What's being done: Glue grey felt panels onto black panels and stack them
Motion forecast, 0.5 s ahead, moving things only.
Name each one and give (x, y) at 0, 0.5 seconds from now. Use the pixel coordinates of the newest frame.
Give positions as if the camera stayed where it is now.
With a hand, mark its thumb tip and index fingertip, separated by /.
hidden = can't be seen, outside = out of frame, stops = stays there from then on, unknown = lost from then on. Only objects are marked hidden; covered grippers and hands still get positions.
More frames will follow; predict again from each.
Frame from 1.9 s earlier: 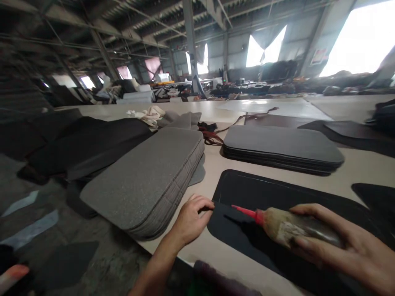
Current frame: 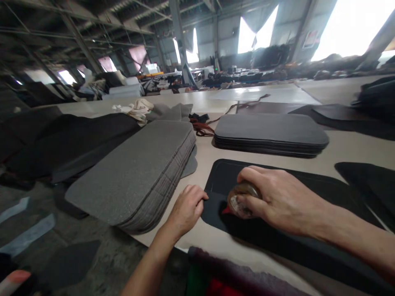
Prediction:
glue bottle with red nozzle: (242, 201) (225, 200)
right hand: (246, 196)/(242, 190) (229, 196)/(226, 190)

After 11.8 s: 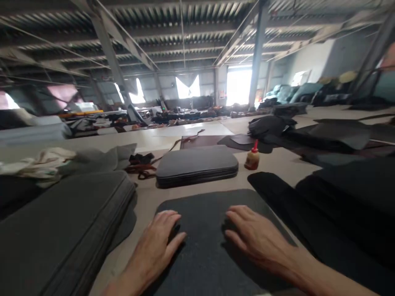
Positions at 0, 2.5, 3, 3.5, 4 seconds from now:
grey felt panel: (207, 243) hidden hidden (201, 147) (189, 134)

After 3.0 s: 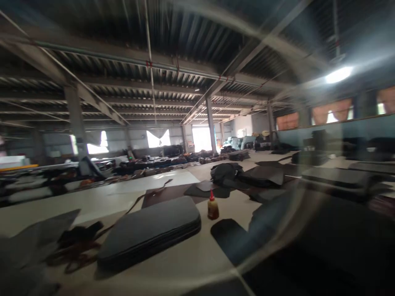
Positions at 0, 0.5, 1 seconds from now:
grey felt panel: hidden (156, 210) (153, 193)

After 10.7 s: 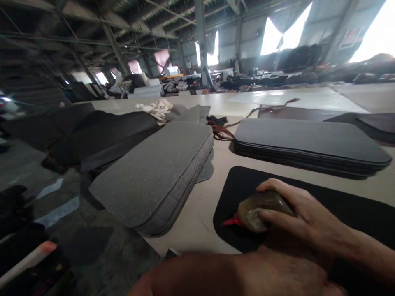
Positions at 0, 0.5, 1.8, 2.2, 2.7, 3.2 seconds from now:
glue bottle with red nozzle: (262, 211) (254, 208) (311, 164) outside outside hidden
left hand: (353, 289)/(334, 251) (351, 289)/(328, 259) (343, 294)/(331, 249) (327, 279)/(322, 245) (310, 264)/(320, 243) (310, 249)/(317, 236)
right hand: (261, 210)/(258, 195) (252, 202)/(248, 192) (316, 156)/(317, 152) outside outside unknown

